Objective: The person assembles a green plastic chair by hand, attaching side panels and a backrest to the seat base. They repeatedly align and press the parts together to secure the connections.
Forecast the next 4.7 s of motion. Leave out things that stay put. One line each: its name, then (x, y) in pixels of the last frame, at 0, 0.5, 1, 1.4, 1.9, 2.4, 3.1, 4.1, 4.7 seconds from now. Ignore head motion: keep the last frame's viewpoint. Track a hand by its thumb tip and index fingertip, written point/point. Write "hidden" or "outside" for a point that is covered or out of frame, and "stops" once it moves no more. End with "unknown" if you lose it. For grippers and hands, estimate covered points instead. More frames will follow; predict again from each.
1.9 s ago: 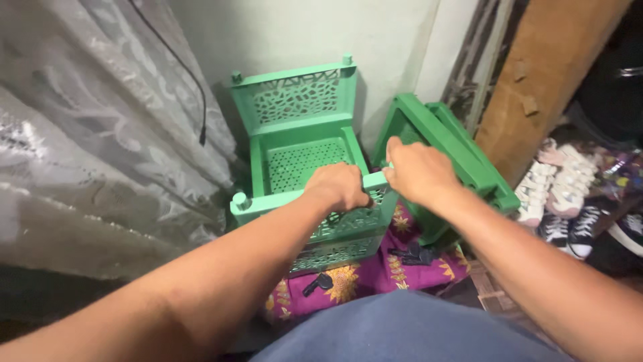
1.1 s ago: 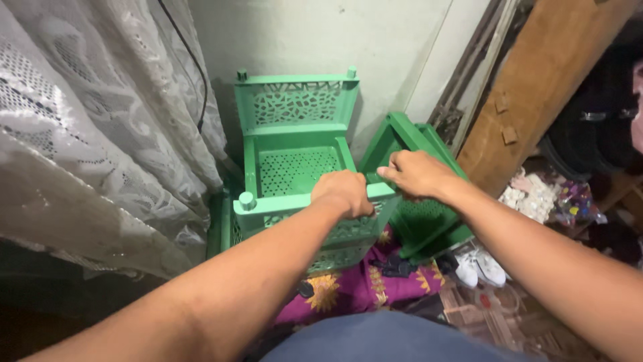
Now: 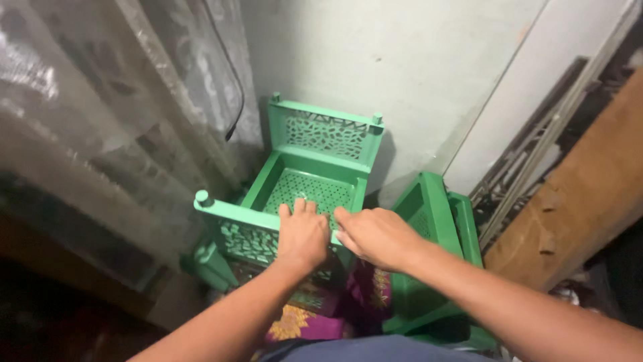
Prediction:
light green lattice side panel: (273, 244) (277, 247) (282, 256) (283, 249) (280, 238) (271, 235) (271, 238) (285, 242) (278, 252)
left hand: (322, 234)/(320, 227) (328, 269)/(314, 245) (333, 267)/(318, 245) (332, 267)/(316, 243) (325, 247)/(320, 240) (320, 251)/(318, 241) (325, 254)/(324, 238) (330, 252)/(327, 236) (325, 252)/(326, 243)
right hand: (339, 228)/(349, 219) (339, 237)/(347, 230) (341, 231)/(349, 226) (344, 234)/(350, 223) (341, 229)/(353, 222) (341, 221)/(355, 220) (345, 225)/(357, 221) (354, 225)/(364, 214) (356, 224)/(364, 220)

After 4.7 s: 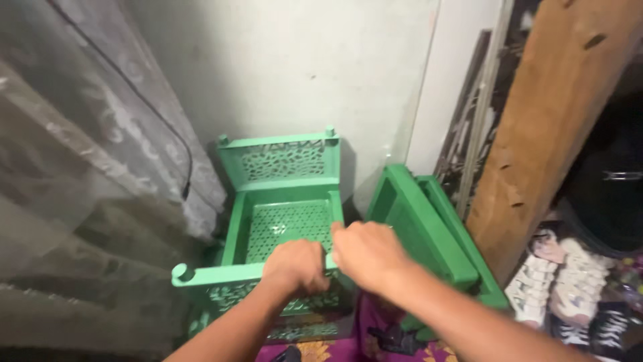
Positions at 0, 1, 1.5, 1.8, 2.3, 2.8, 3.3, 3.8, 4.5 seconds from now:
light green lattice side panel: (269, 292) (265, 277) (262, 280) (264, 280) (267, 281) (264, 280) (266, 279) (263, 281) (260, 277)
right hand: (339, 235)/(346, 227) (340, 237)/(353, 245) (344, 232)/(355, 225) (342, 228)/(355, 224) (337, 235)/(352, 232) (342, 237)/(357, 248) (343, 238)/(355, 234) (343, 231)/(355, 231) (335, 241)/(351, 237)

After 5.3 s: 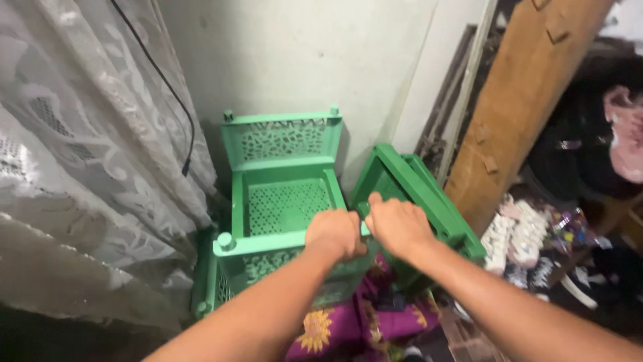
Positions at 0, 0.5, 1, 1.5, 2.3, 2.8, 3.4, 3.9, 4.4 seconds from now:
light green lattice side panel: (298, 258) (299, 261) (304, 249) (308, 253) (324, 263) (325, 251) (327, 252) (309, 259) (300, 266)

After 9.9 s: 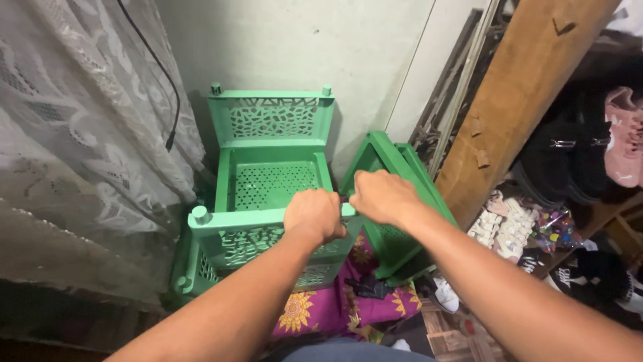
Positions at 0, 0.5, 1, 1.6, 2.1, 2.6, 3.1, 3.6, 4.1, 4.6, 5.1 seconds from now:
light green lattice side panel: (276, 238) (275, 241) (274, 241) (274, 242) (275, 240) (278, 240) (276, 241) (277, 247) (291, 239) (296, 241) (299, 244)
left hand: (340, 234)/(330, 216) (341, 238)/(328, 221) (341, 238)/(329, 219) (340, 236)/(330, 221) (343, 238)/(329, 220) (342, 237)/(329, 220) (341, 238)/(330, 222) (340, 241)/(326, 224) (336, 233)/(322, 221) (330, 239)/(300, 205) (320, 229)/(305, 216)
right hand: (352, 200)/(362, 194) (349, 198)/(361, 196) (354, 197)/(361, 192) (353, 196)/(362, 192) (354, 208)/(362, 198) (352, 200)/(364, 205) (357, 194)/(364, 192) (349, 197)/(359, 193) (351, 207)/(356, 196) (356, 213)/(357, 194) (350, 212)/(348, 197)

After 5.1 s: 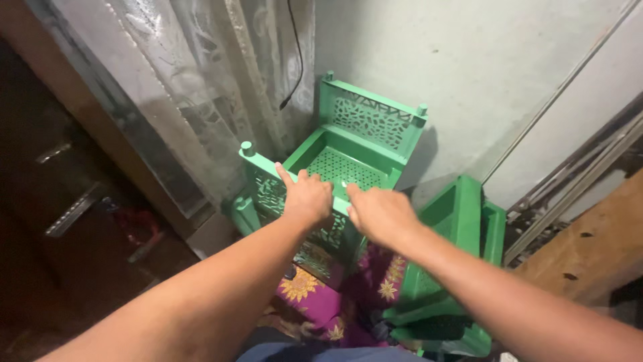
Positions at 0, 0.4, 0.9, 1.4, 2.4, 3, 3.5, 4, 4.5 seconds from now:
light green lattice side panel: (297, 206) (292, 205) (290, 198) (288, 196) (286, 196) (287, 196) (292, 197) (301, 199) (299, 204)
left hand: (324, 211)/(322, 195) (332, 220)/(331, 198) (322, 219)/(321, 200) (316, 215)/(321, 198) (310, 214)/(319, 200) (314, 216)/(319, 199) (313, 206)/(319, 190) (321, 211)/(323, 193) (326, 221)/(320, 196)
right hand: (346, 206)/(356, 196) (351, 202)/(360, 197) (348, 197)/(365, 199) (355, 198)/(365, 205) (354, 198)/(368, 203) (352, 195)/(363, 199) (346, 199)/(358, 193) (348, 205)/(361, 201) (352, 196)/(361, 193)

